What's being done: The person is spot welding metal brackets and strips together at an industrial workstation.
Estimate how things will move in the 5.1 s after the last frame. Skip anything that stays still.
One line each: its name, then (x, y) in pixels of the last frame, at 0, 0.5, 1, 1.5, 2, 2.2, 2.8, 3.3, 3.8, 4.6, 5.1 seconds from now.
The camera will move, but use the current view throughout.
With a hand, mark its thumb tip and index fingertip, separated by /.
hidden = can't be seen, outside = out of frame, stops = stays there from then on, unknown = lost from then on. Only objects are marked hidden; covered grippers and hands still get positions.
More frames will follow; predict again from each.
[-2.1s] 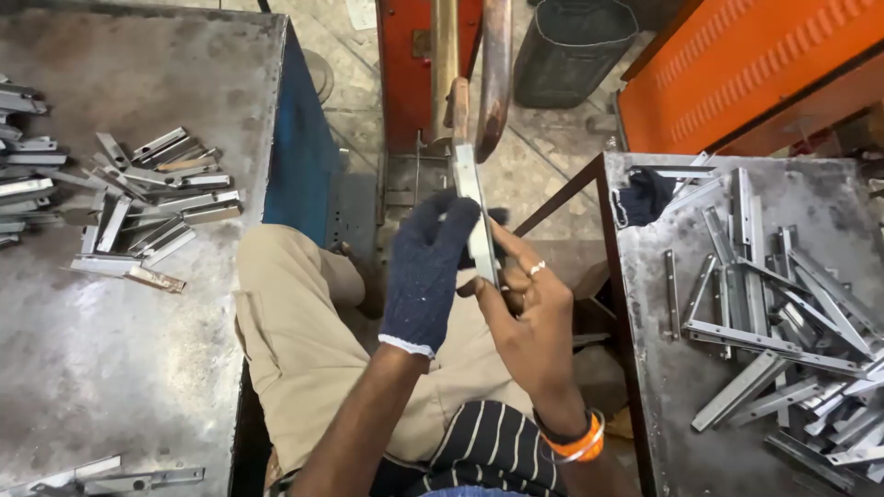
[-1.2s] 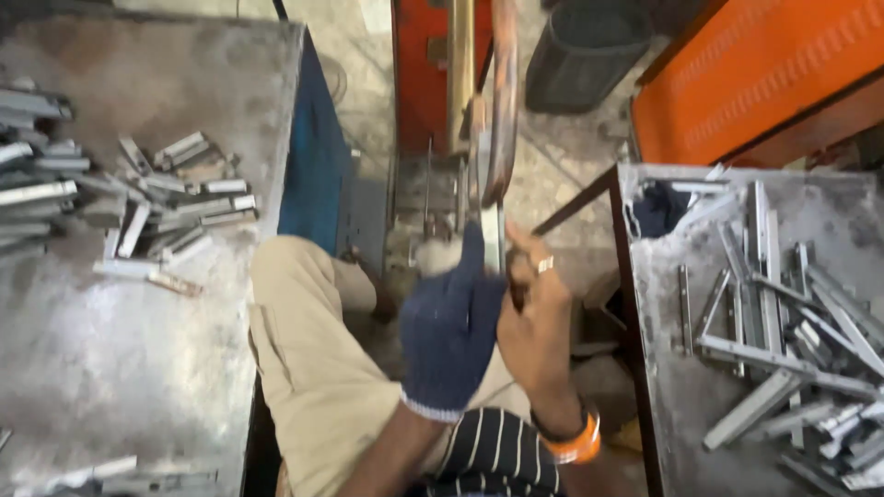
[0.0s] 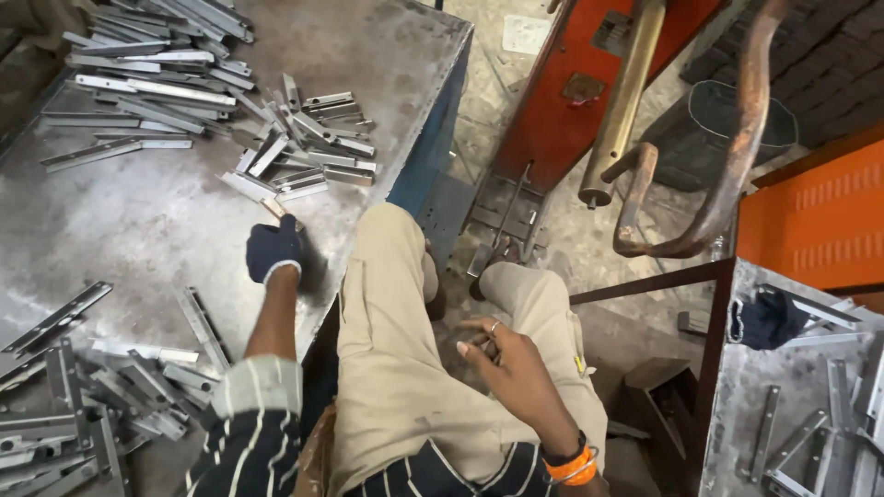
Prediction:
short rusty metal bracket: (275, 210) (393, 215) (623, 335) (590, 322) (557, 304) (524, 283) (565, 330) (567, 300) (577, 301) (593, 305) (630, 310)
perforated steel strip: (765, 431) (779, 418) (793, 406) (660, 330) (590, 316) (572, 325) (635, 340) (559, 310) (570, 309) (584, 313) (618, 319)
left hand: (291, 217)/(277, 234) (398, 241)/(396, 245) (607, 365)/(616, 334) (581, 315)/(592, 308) (551, 301)/(563, 290) (517, 283)/(528, 269) (560, 332)/(570, 330) (558, 317)/(564, 321) (579, 324)/(585, 317) (580, 325)/(582, 320) (609, 332)/(608, 308)
right hand: (463, 351)/(462, 327) (541, 322)/(542, 311) (790, 422)/(806, 430) (663, 338)/(689, 329) (599, 346)/(608, 319) (604, 364)/(607, 333) (633, 335)/(636, 316) (581, 336)/(576, 323) (570, 352)/(580, 320) (583, 360)/(599, 332) (613, 369)/(631, 341)

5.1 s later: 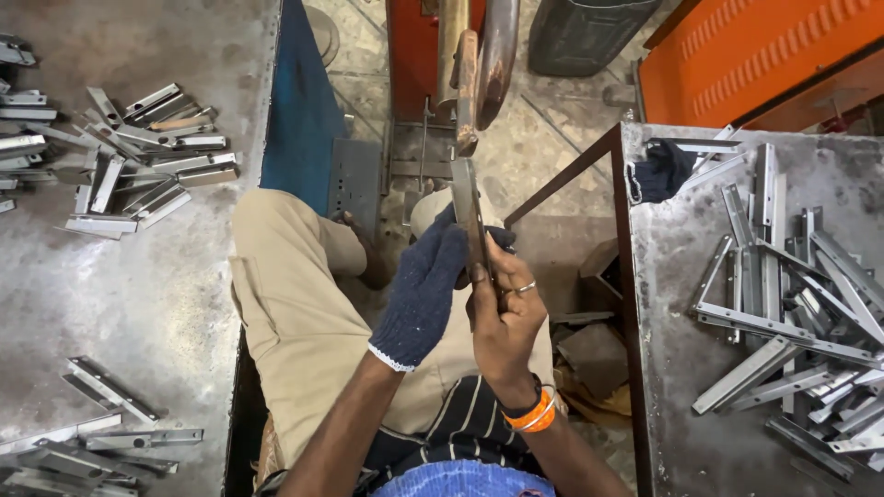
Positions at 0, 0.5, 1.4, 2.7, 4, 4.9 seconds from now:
short rusty metal bracket: (467, 210) (476, 181) (480, 150) (376, 185) (103, 376) (103, 376)
perforated steel strip: (475, 225) (485, 195) (486, 162) (385, 195) (127, 374) (127, 374)
short silver metal bracket: (164, 210) (164, 210) (164, 210) (164, 210) (193, 219) (469, 235)
left hand: (457, 239)/(460, 217) (470, 199)/(488, 187) (466, 166)/(471, 161) (346, 197)/(370, 189) (206, 230)/(184, 232) (479, 233)/(481, 224)
right hand: (477, 272)/(484, 240) (488, 245)/(495, 208) (488, 220)/(504, 157) (398, 241)/(393, 216) (353, 297)/(344, 274) (631, 242)/(639, 240)

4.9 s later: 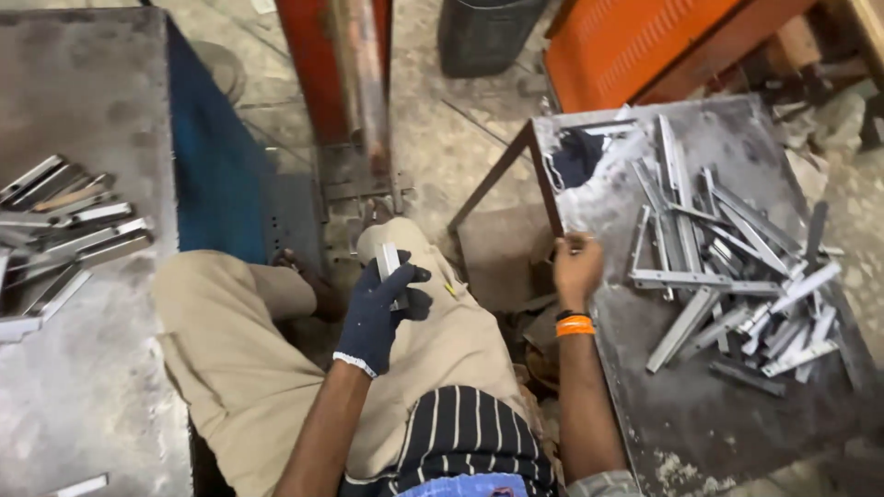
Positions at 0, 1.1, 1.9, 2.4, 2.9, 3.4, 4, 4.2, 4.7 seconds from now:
short silver metal bracket: (392, 273) (388, 264) (343, 246) (336, 243) (342, 250) (347, 254) (369, 252) (387, 244) (386, 238)
perforated steel strip: (639, 239) (525, 225) (366, 265) (354, 254) (353, 264) (358, 268) (380, 265) (397, 254) (399, 249)
left hand: (403, 269)/(406, 256) (385, 263)/(391, 243) (353, 261)/(367, 244) (336, 250)/(349, 232) (338, 259)/(354, 243) (344, 272)/(359, 254) (362, 272)/(383, 243) (376, 258)/(407, 230) (374, 235)/(402, 215)
right hand: (562, 239)/(569, 236) (547, 197)/(528, 206) (370, 265)/(364, 249) (373, 274)/(372, 267) (363, 298)/(362, 263) (367, 303)/(367, 266) (390, 311)/(395, 274) (404, 304)/(407, 265) (403, 287)/(404, 247)

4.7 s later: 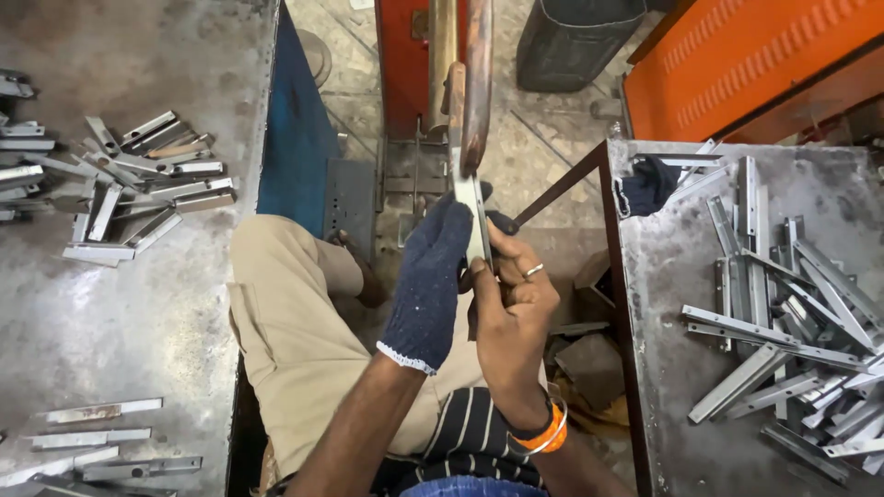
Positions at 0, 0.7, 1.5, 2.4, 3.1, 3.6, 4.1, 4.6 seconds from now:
short silver metal bracket: (470, 214) (462, 126) (472, 162) (75, 373) (57, 409) (74, 411) stops
perforated steel strip: (481, 225) (468, 141) (478, 181) (93, 362) (71, 409) (92, 410) stops
short silver metal bracket: hidden hidden hidden hidden hidden hidden (184, 264) (252, 217)
left hand: (462, 208)/(487, 195) (464, 195)/(448, 148) (465, 241)/(437, 195) (167, 281)/(126, 284) (100, 349)/(77, 373) (159, 198)/(101, 180) (194, 266)/(153, 249) (245, 229)/(240, 229)
right hand: (477, 263)/(484, 226) (466, 198)/(480, 147) (476, 239)/(490, 195) (350, 311)/(343, 286) (349, 313)/(345, 290) (363, 310)/(359, 290) (352, 318)/(347, 298) (386, 280)/(383, 265)

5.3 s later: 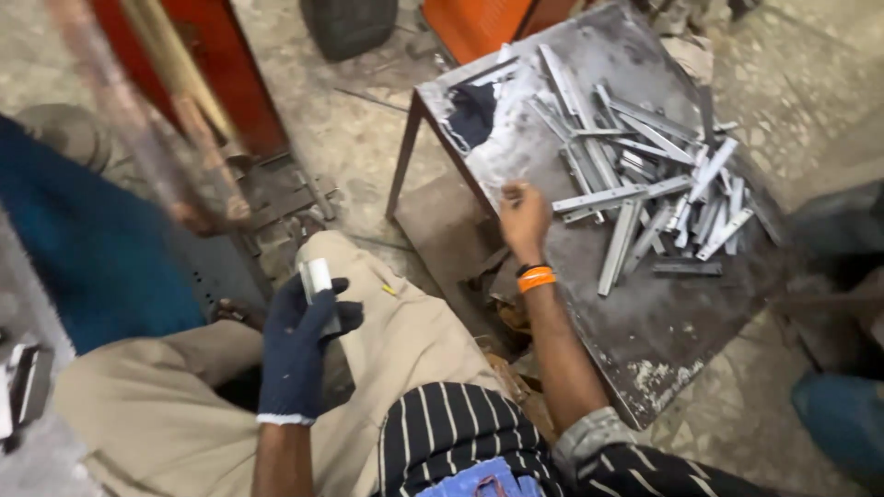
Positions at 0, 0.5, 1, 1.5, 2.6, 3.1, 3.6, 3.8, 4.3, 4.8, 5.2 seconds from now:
short silver metal bracket: (320, 294) (329, 301) (320, 306) (284, 322) (153, 369) (170, 357) (168, 361) (169, 356) (161, 364) (185, 348) (177, 339)
perforated steel strip: hidden hidden (520, 149) (414, 248) (185, 367) (201, 357) (199, 360) (200, 356) (192, 364) (216, 348) (211, 343)
left hand: (323, 294)/(322, 275) (322, 297)/(325, 279) (311, 298)/(318, 279) (276, 315)/(279, 294) (212, 367)/(234, 331) (230, 357)/(244, 330) (219, 358)/(246, 335) (225, 352)/(257, 344) (215, 355)/(248, 323) (243, 349)/(270, 328) (238, 334)/(279, 293)
right hand: (499, 199)/(505, 191) (583, 206)/(587, 201) (517, 168)/(530, 147) (412, 246)/(414, 221) (272, 375)/(254, 336) (276, 372)/(258, 336) (281, 371)/(263, 335) (280, 372)/(261, 334) (276, 378)/(252, 335) (287, 368)/(270, 329) (295, 357)/(280, 314)

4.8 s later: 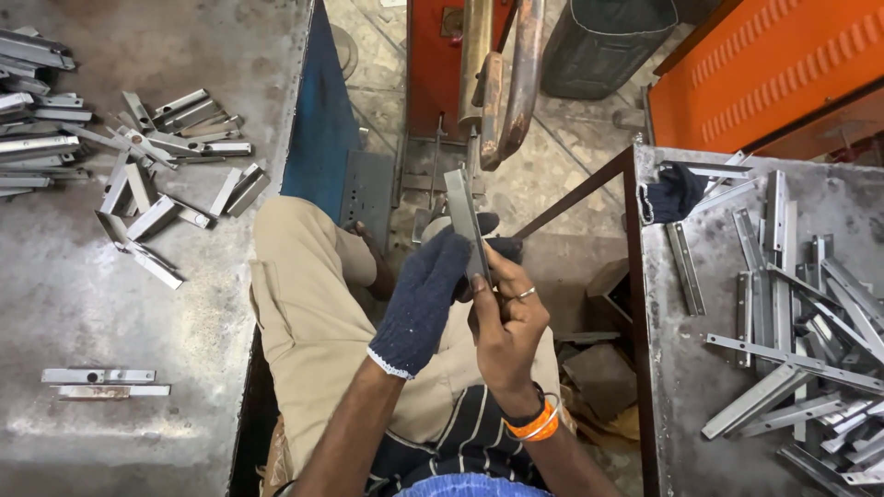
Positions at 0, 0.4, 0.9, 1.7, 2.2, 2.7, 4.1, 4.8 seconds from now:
short silver metal bracket: (464, 217) (498, 203) (510, 191) (514, 103) (527, 112) (377, 204) (110, 373) hidden
perforated steel strip: (475, 231) (506, 220) (519, 206) (519, 122) (531, 132) (387, 218) (132, 373) hidden
short silver metal bracket: hidden hidden hidden hidden hidden hidden (326, 242) (457, 258)
left hand: (457, 249)/(475, 247) (486, 232)/(516, 223) (497, 210)/(522, 209) (519, 205)/(494, 142) (519, 214)/(502, 151) (382, 220)/(396, 213) (306, 272)/(317, 276) (460, 238)/(475, 243)
right hand: (476, 282)/(483, 247) (499, 276)/(508, 238) (509, 257)/(520, 215) (506, 199)/(522, 146) (514, 205)/(530, 165) (409, 264)/(414, 231) (370, 271)/(371, 239) (595, 235)/(598, 221)

